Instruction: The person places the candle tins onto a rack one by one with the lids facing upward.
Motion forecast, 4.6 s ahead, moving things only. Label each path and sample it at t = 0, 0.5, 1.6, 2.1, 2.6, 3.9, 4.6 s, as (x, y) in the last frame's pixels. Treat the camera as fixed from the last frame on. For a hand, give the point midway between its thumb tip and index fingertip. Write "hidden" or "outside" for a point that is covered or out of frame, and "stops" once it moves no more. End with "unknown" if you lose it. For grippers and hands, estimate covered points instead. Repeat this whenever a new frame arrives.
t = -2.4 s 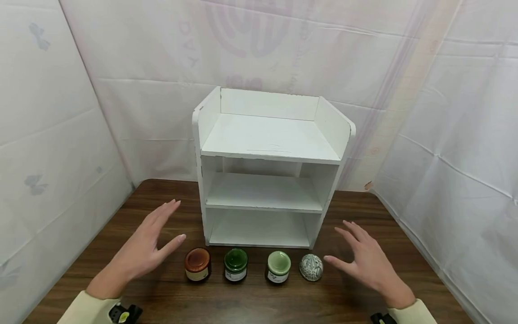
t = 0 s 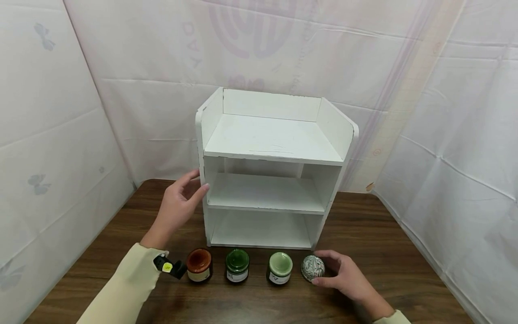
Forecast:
round candle tin with leaf pattern: (313, 268) (313, 268) (313, 267) (313, 268) (313, 268) (313, 260) (312, 258)
right hand: (308, 268) (306, 266) (304, 267) (304, 268) (304, 267) (306, 260) (304, 258)

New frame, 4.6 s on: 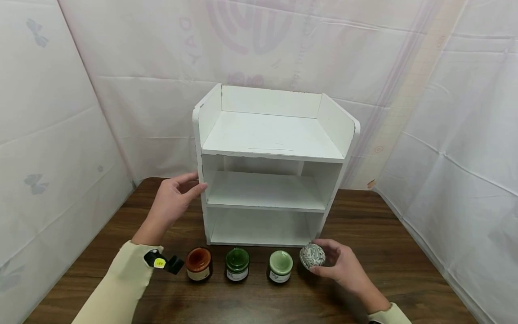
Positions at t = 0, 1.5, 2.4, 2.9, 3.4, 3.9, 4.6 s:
round candle tin with leaf pattern: (312, 257) (312, 253) (310, 248) stops
right hand: (305, 257) (304, 253) (302, 248) stops

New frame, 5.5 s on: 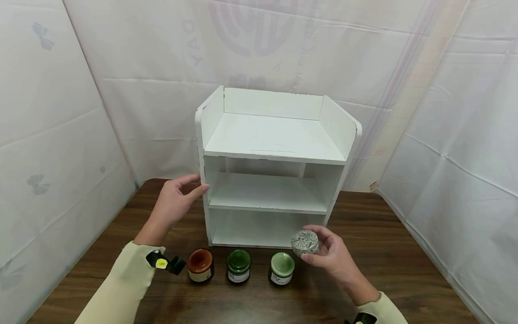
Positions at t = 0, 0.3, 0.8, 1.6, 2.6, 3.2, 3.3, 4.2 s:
round candle tin with leaf pattern: (305, 243) (304, 241) (303, 240) (300, 236) (299, 228) (293, 226) (293, 225) (288, 216)
right hand: (296, 244) (294, 241) (293, 240) (292, 236) (290, 229) (285, 227) (284, 226) (279, 216)

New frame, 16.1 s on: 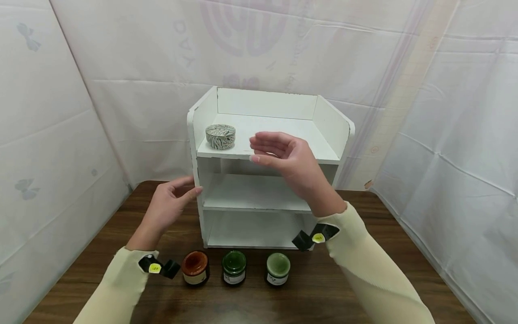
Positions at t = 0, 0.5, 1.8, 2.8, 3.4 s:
right hand: (246, 148) (257, 183) (267, 240) (272, 258) (271, 264)

